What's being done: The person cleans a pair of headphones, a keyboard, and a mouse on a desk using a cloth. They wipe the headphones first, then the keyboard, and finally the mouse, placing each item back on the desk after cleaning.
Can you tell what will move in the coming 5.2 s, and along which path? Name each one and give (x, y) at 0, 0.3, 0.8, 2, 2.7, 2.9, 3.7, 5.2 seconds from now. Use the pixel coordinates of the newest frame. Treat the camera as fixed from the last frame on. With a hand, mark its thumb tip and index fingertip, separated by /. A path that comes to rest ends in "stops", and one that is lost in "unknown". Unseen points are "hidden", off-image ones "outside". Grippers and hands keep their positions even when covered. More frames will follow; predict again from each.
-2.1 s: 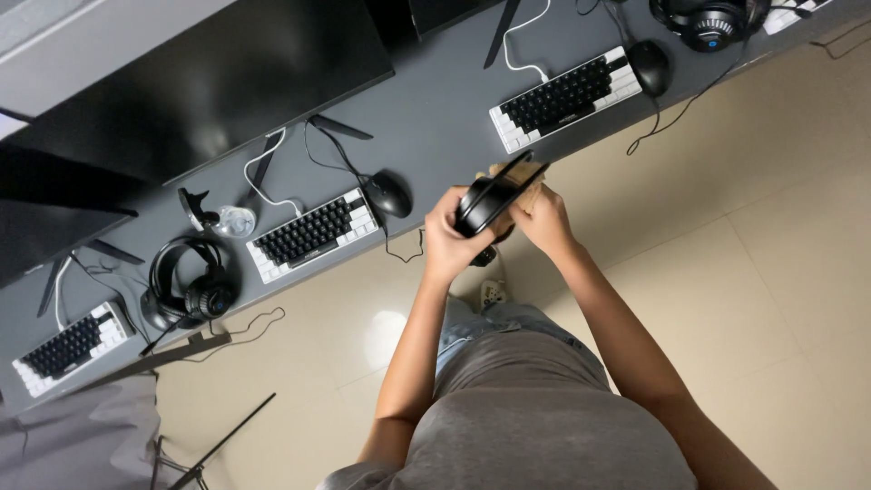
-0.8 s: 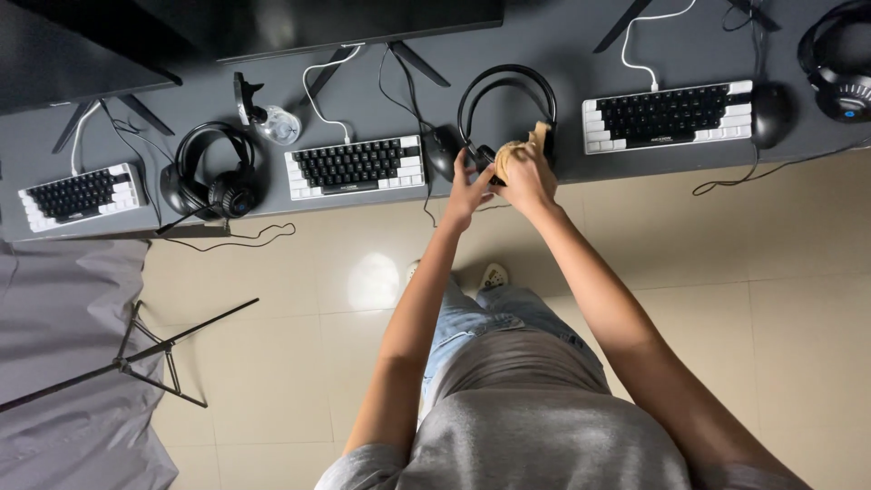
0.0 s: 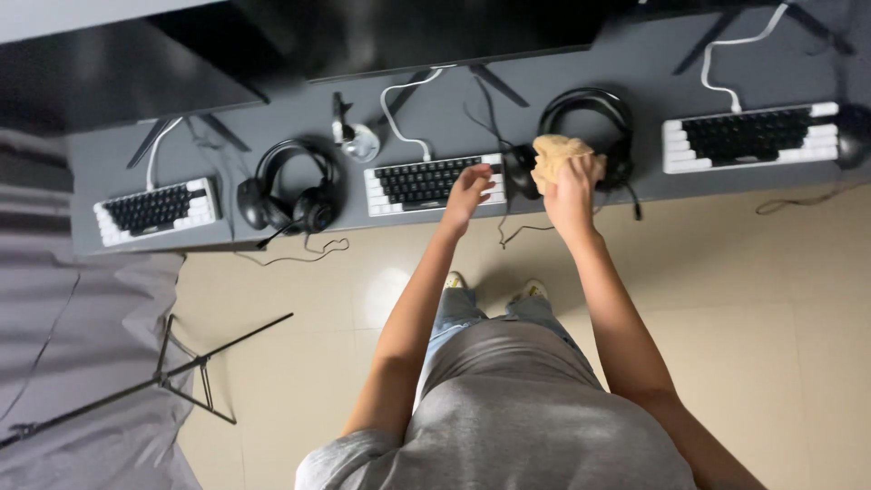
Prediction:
tan cleaning cloth: (563, 162) (487, 183) (439, 214) (685, 264) (705, 254) (666, 250) (685, 224) (629, 234)
clear spray bottle with black trigger: (355, 137) (355, 137) (361, 149) (705, 295) (726, 298) (718, 308) (666, 326) (680, 213)
left hand: (487, 178)/(488, 171) (387, 168)/(376, 159) (378, 148)/(364, 134) (679, 288)/(680, 271) (699, 280)/(711, 263) (683, 222)/(710, 227) (708, 177)/(727, 186) (624, 228)/(633, 222)
right hand: (549, 177)/(548, 154) (486, 183)/(484, 166) (439, 199)/(443, 201) (752, 268)/(769, 254) (688, 264)/(743, 242) (716, 272)/(729, 261) (662, 296)/(663, 284) (661, 205)/(715, 182)

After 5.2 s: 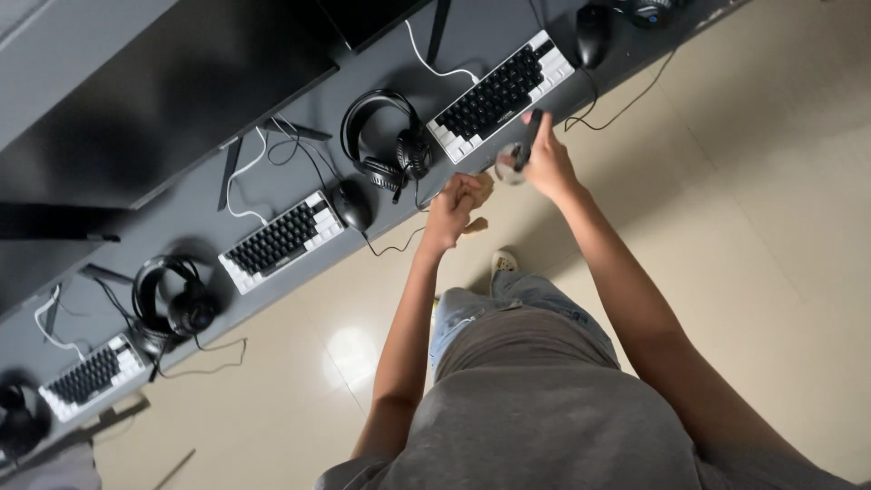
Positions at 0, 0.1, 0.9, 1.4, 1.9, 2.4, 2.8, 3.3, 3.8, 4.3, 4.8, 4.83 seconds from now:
tan cleaning cloth: (476, 199) (471, 206) (472, 231) (477, 221) (457, 248) (430, 201) (429, 173) (402, 149) (385, 107) (390, 124) (397, 171) (396, 171)
clear spray bottle with black trigger: (517, 157) (507, 144) (451, 117) (471, 14) stops
left hand: (469, 196)/(475, 187) (465, 200)/(474, 189) (464, 229)/(471, 216) (463, 224)/(476, 214) (417, 237)/(428, 213) (371, 180)/(383, 172) (349, 144)/(328, 131) (350, 154)/(357, 155) (363, 166)/(367, 177) (360, 181)/(362, 163) (358, 138)/(357, 133) (359, 136)/(358, 133)
right hand: (497, 158)/(527, 117) (491, 148)/(520, 106) (439, 121)/(456, 74) (465, 170)/(457, 171) (489, 246)/(476, 247) (449, 184)/(432, 188) (441, 150)/(424, 160) (401, 119)/(391, 124) (378, 77)/(374, 75) (390, 96)/(382, 98) (387, 162)/(379, 160) (387, 165)/(380, 164)

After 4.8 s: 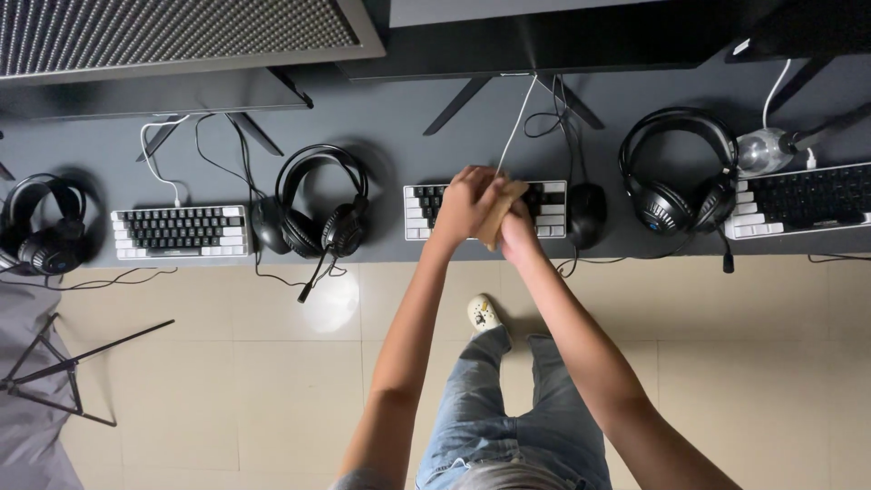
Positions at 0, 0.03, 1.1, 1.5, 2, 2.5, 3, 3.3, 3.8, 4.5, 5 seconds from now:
tan cleaning cloth: (501, 211) (500, 212) (485, 176) (490, 178) (478, 188) (549, 245) (525, 275) (539, 280) (511, 289) (510, 277) (501, 255)
black and white keyboard: (485, 211) (485, 211) (485, 211) (485, 211) (488, 214) (470, 255) (488, 294) (507, 302) (487, 292) (482, 264) (487, 265)
left hand: (498, 180)/(497, 171) (500, 178)/(497, 170) (471, 126)/(469, 119) (454, 115)/(455, 106) (437, 222)/(414, 204) (453, 267)/(422, 251) (497, 300)/(473, 276) (525, 307)/(509, 274) (457, 285)/(486, 248) (470, 270)/(460, 236) (450, 271)/(463, 246)
right hand: (496, 196)/(488, 188) (494, 199)/(487, 194) (476, 160)/(478, 154) (478, 170)/(483, 165) (467, 181)/(467, 172) (469, 249)/(480, 233) (482, 286)/(497, 254) (523, 280)/(528, 245) (477, 325)/(484, 298) (478, 322)/(481, 299) (458, 277)/(468, 248)

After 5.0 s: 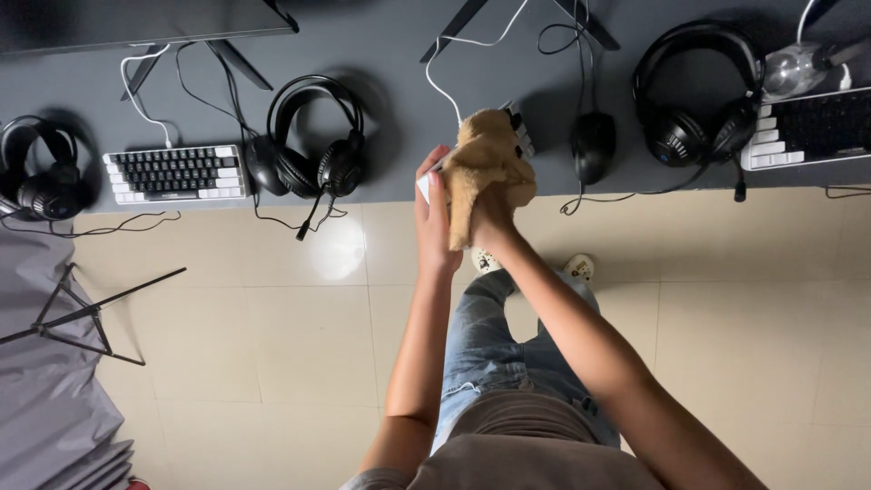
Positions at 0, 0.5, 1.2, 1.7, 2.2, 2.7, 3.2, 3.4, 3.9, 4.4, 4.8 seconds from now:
tan cleaning cloth: (486, 166) (507, 140) (516, 127) (550, 142) (567, 182) (590, 165) (508, 214) (496, 197) (502, 170) (522, 188) (516, 209)
black and white keyboard: (470, 163) (460, 181) (469, 181) (479, 172) (514, 164) (517, 156) (474, 191) (462, 192) (455, 209) (468, 204) (479, 192)
left hand: (431, 174)/(444, 150) (404, 179)/(423, 158) (435, 203)/(432, 171) (415, 213)/(419, 180) (416, 202)/(435, 170) (456, 188)/(437, 155) (466, 174)/(464, 138) (457, 182)/(461, 146) (418, 197)/(423, 169) (423, 190)/(431, 168) (485, 187)/(462, 138)
right hand: (442, 192)/(451, 162) (476, 163)/(476, 144) (495, 150)/(503, 119) (543, 138)/(540, 128) (586, 169)/(573, 154) (569, 171)/(576, 160) (489, 241)/(493, 201) (479, 214)/(475, 181) (478, 175)/(480, 162) (488, 202)/(506, 176) (486, 210)/(508, 166)

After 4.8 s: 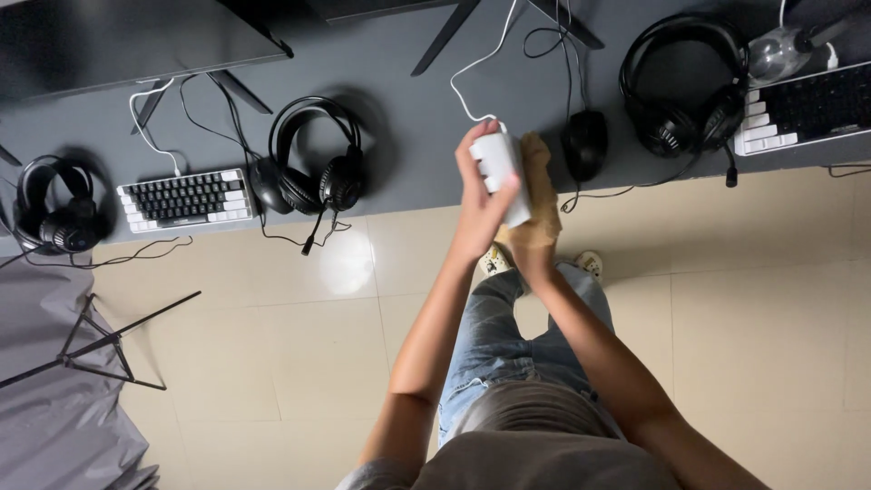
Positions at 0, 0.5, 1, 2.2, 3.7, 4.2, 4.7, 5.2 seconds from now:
tan cleaning cloth: (538, 193) (520, 209) (585, 169) outside (495, 60) (519, 134) (512, 141) (528, 133)
black and white keyboard: (501, 178) (493, 152) (453, 119) (389, 104) stops
black wired mouse: (584, 144) (584, 144) (584, 144) (584, 144) (496, 121) (499, 148) (503, 174) (507, 199)
left hand: (507, 172)/(481, 127) (552, 181)/(535, 85) (524, 143)/(528, 63) (462, 44)/(469, 38) (469, 0)/(481, 1) (466, 18)/(477, 14) (490, 70)/(507, 74) (492, 88)/(511, 83)
right hand: (509, 196)/(528, 152) (527, 188)/(533, 168) (553, 154)/(561, 144) (485, 6)/outside (501, 26)/(490, 28) (526, 92)/(512, 93) (516, 111)/(502, 110) (522, 130)/(519, 105)

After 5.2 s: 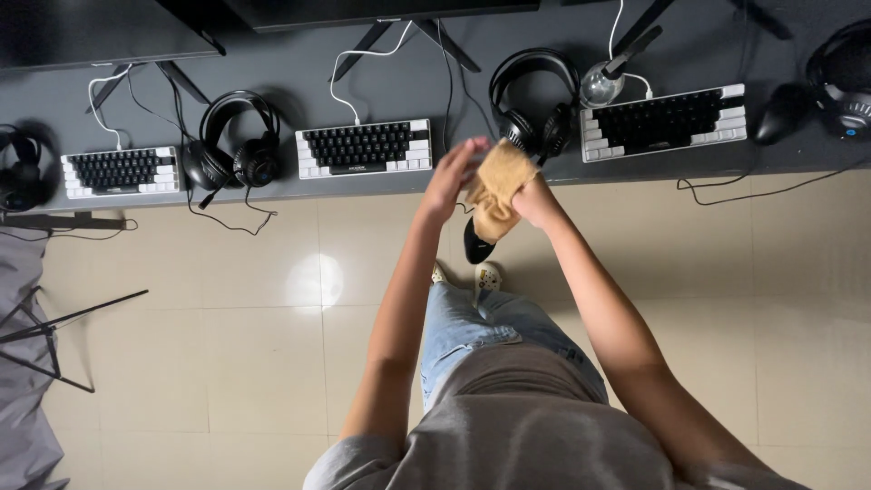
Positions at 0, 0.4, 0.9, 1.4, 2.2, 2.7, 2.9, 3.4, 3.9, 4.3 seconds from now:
tan cleaning cloth: (499, 186) (521, 146) (485, 190) (500, 165) (528, 233) (555, 223) (561, 213) (552, 205) (495, 121) (485, 74)
black wired mouse: (476, 241) (480, 219) (482, 210) (484, 201) (492, 171) (518, 146) (528, 144) (547, 132) stops
left hand: (470, 144)/(487, 142) (464, 185)/(500, 196) (468, 174)/(489, 165) (458, 177)/(472, 157) (483, 151)/(492, 151) (519, 137)/(498, 123) (524, 135)/(505, 124) (507, 104)/(500, 96) (469, 81)/(467, 73) (477, 86)/(479, 85)
right hand: (494, 183)/(493, 162) (521, 137)/(522, 119) (460, 215)/(462, 187) (499, 158)/(494, 145) (542, 210)/(535, 196) (574, 218)/(566, 203) (574, 204)/(562, 191) (547, 194)/(540, 183) (493, 103)/(488, 102) (490, 41)/(482, 40)

